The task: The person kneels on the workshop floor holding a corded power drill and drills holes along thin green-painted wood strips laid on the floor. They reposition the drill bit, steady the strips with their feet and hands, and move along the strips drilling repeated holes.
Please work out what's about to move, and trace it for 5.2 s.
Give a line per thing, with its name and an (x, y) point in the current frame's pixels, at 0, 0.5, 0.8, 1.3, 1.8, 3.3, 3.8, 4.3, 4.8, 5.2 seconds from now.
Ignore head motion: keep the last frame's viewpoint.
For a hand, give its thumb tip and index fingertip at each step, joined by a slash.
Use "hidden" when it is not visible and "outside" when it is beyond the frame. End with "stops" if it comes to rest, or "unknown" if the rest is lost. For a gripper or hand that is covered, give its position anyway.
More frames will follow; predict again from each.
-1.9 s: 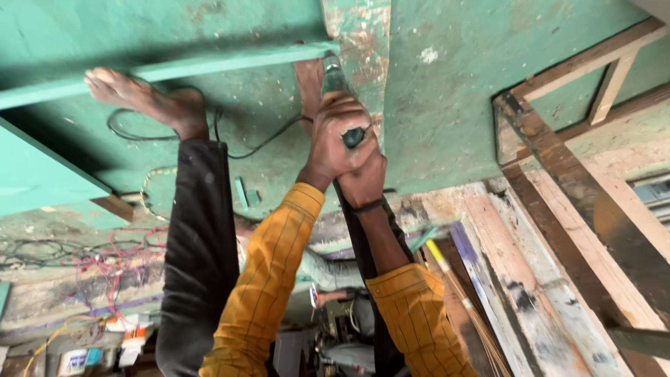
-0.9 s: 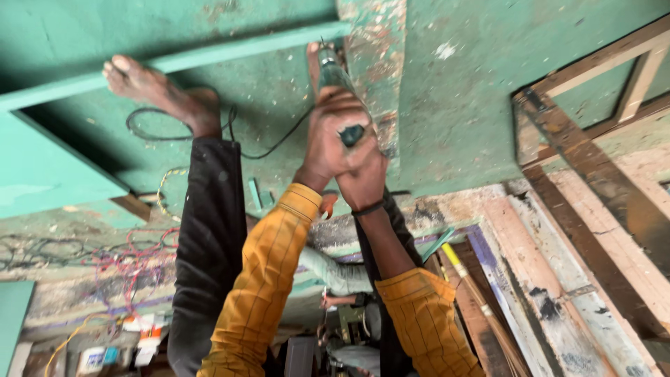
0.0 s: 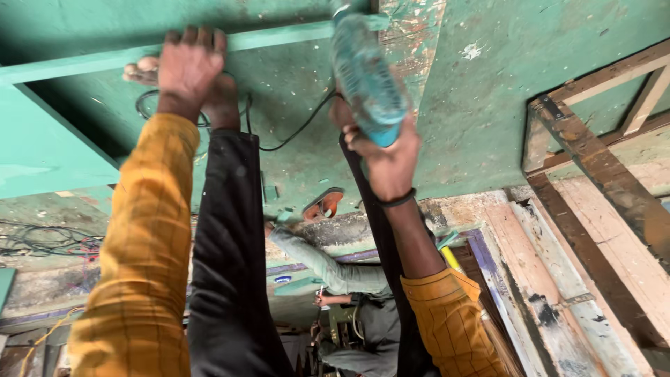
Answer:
teal corded power drill: (368, 80) (454, 82) (430, 100) (404, 93) (393, 86) (387, 68) (386, 63) (383, 59) (386, 57) (401, 81)
long thin green wood strip: (194, 48) (257, 34) stops
left hand: (220, 49)/(216, 26) (331, 26)/(335, 5) (331, 31)/(323, 2) (333, 28)/(322, 7) (432, 123)/(431, 99) (421, 110)/(418, 104) (419, 104)/(416, 98) (413, 100)/(413, 97) (417, 102)/(416, 91) (440, 133)/(437, 129)
right hand: (356, 137)/(379, 94) (426, 137)/(443, 106) (411, 147)/(430, 122) (397, 145)/(428, 89) (390, 131)/(421, 95) (379, 128)/(402, 98) (378, 123)/(402, 94) (376, 119)/(404, 85) (379, 113)/(407, 88) (395, 149)/(419, 122)

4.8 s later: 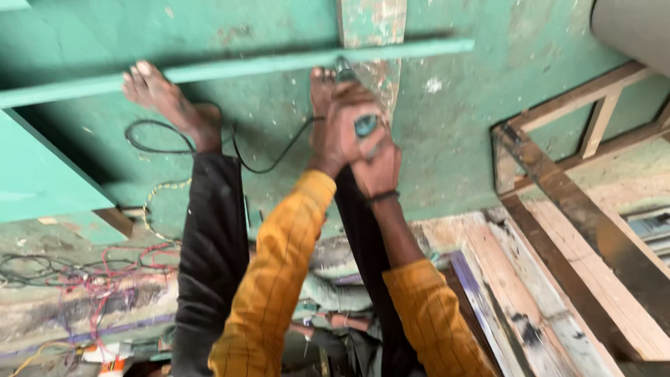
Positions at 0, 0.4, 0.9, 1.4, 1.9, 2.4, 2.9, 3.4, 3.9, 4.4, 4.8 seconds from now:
teal corded power drill: (352, 90) (364, 110) (366, 138) (399, 134) (351, 135) (336, 101) (338, 101) (334, 100) (311, 102) (308, 100) (303, 99)
long thin green wood strip: (234, 68) (234, 68) (240, 65) (274, 61) stops
left hand: (380, 128)/(377, 119) (399, 155)/(395, 151) (221, 76)/(209, 47) (306, 61)/(304, 41) (304, 97)/(298, 86) (381, 139)/(362, 144) (383, 138)/(362, 145) (379, 137)/(357, 145) (354, 137)/(332, 146) (350, 131)/(331, 143) (340, 130)/(335, 139)
right hand: (349, 139)/(373, 117) (364, 171)/(384, 146) (354, 184)/(372, 152) (377, 175)/(393, 149) (343, 176)/(371, 138) (337, 163)/(358, 141) (338, 163)/(354, 146) (333, 163)/(350, 147) (317, 166)/(335, 141) (313, 160)/(334, 138) (303, 157)/(333, 133)

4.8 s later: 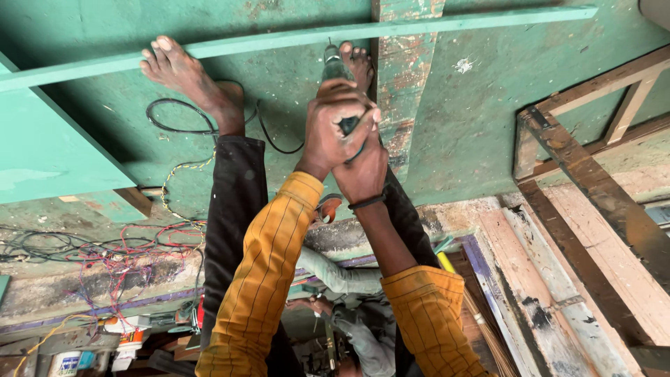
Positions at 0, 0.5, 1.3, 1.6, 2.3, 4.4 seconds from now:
teal corded power drill: (337, 80) (340, 77) (339, 76) (339, 74) (336, 75) (425, 109)
long thin green wood strip: (295, 38) (295, 38) (295, 38) (295, 38) (295, 38) (323, 28)
left hand: (378, 112)/(371, 122) (381, 108)/(371, 117) (377, 100)/(373, 113) (375, 99)/(372, 111) (370, 97)/(368, 107) (297, 41)/outside
right hand: (332, 140)/(363, 115) (338, 139)/(365, 113) (334, 136)/(365, 106) (329, 137)/(364, 104) (326, 133)/(361, 102) (402, 146)/(422, 126)

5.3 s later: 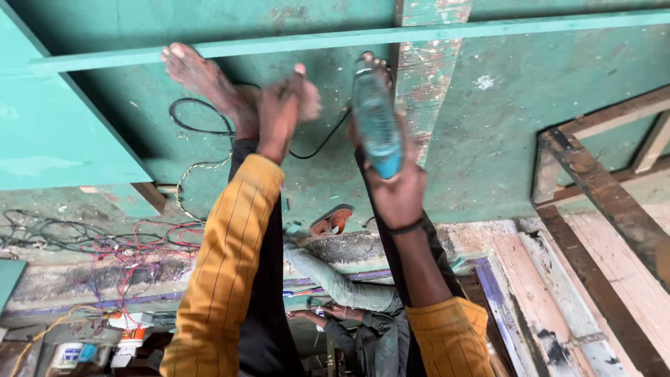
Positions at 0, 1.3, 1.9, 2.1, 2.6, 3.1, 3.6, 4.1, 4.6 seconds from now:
teal corded power drill: (376, 117) (317, 111) (317, 112) (316, 111) (311, 91) (304, 87) (301, 83) stops
left hand: (300, 69)/(309, 82) (295, 57)/(317, 71) (293, 60)/(318, 70) (295, 64)/(305, 69) (339, 108)/(324, 85) (324, 105)/(318, 85) (320, 102)/(316, 82) (315, 98)/(313, 80) (316, 97)/(313, 79)
right hand: (372, 164)/(403, 116) (320, 156)/(334, 101) (319, 152)/(333, 98) (314, 148)/(331, 95) (321, 133)/(343, 102) (314, 133)/(334, 95) (311, 133)/(328, 94) stops

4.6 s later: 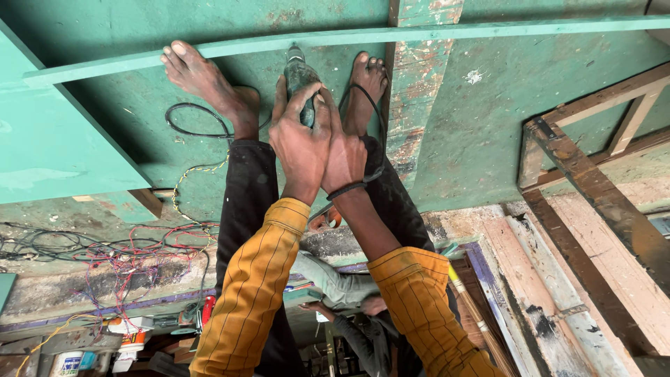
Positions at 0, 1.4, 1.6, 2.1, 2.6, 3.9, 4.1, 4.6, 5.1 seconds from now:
teal corded power drill: (301, 84) (306, 95) (317, 121) (278, 194) (149, 174) (102, 142) (103, 140) (66, 137) (62, 127)
left hand: (319, 101)/(316, 84) (325, 115)/(317, 90) (340, 151)/(329, 126) (232, 132)/(268, 135) (116, 122)/(155, 128) (85, 89)/(119, 97) (82, 89)/(117, 96) (50, 135)/(38, 126) (51, 124)/(46, 117)
right hand: (308, 134)/(327, 92) (316, 148)/(328, 113) (327, 174)/(342, 136) (314, 236)/(288, 187) (190, 225)/(130, 156) (126, 191)/(66, 114) (127, 190)/(64, 114) (111, 179)/(84, 122) (111, 168)/(69, 112)

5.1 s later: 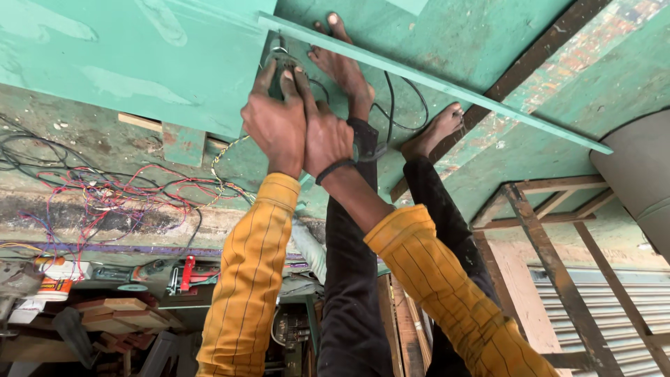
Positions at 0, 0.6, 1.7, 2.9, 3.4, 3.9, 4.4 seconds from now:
teal corded power drill: (282, 78) (282, 76) (281, 87) (414, 126) (399, 123) (390, 116) (392, 113)
long thin green wood strip: (433, 83) (433, 83) (430, 83) (414, 74) (409, 73) (408, 72) (403, 67)
left hand: (286, 75)/(271, 64) (278, 77)/(264, 66) (260, 38)/(264, 21) (330, 10)/(320, 15) (334, 21)/(329, 33) (371, 51)/(367, 32) (371, 48)/(368, 33)
right hand: (290, 123)/(300, 70) (286, 118)/(292, 65) (295, 132)/(288, 51) (415, 166)/(435, 116) (406, 164)/(423, 110) (396, 154)/(413, 102) (396, 151)/(414, 92)

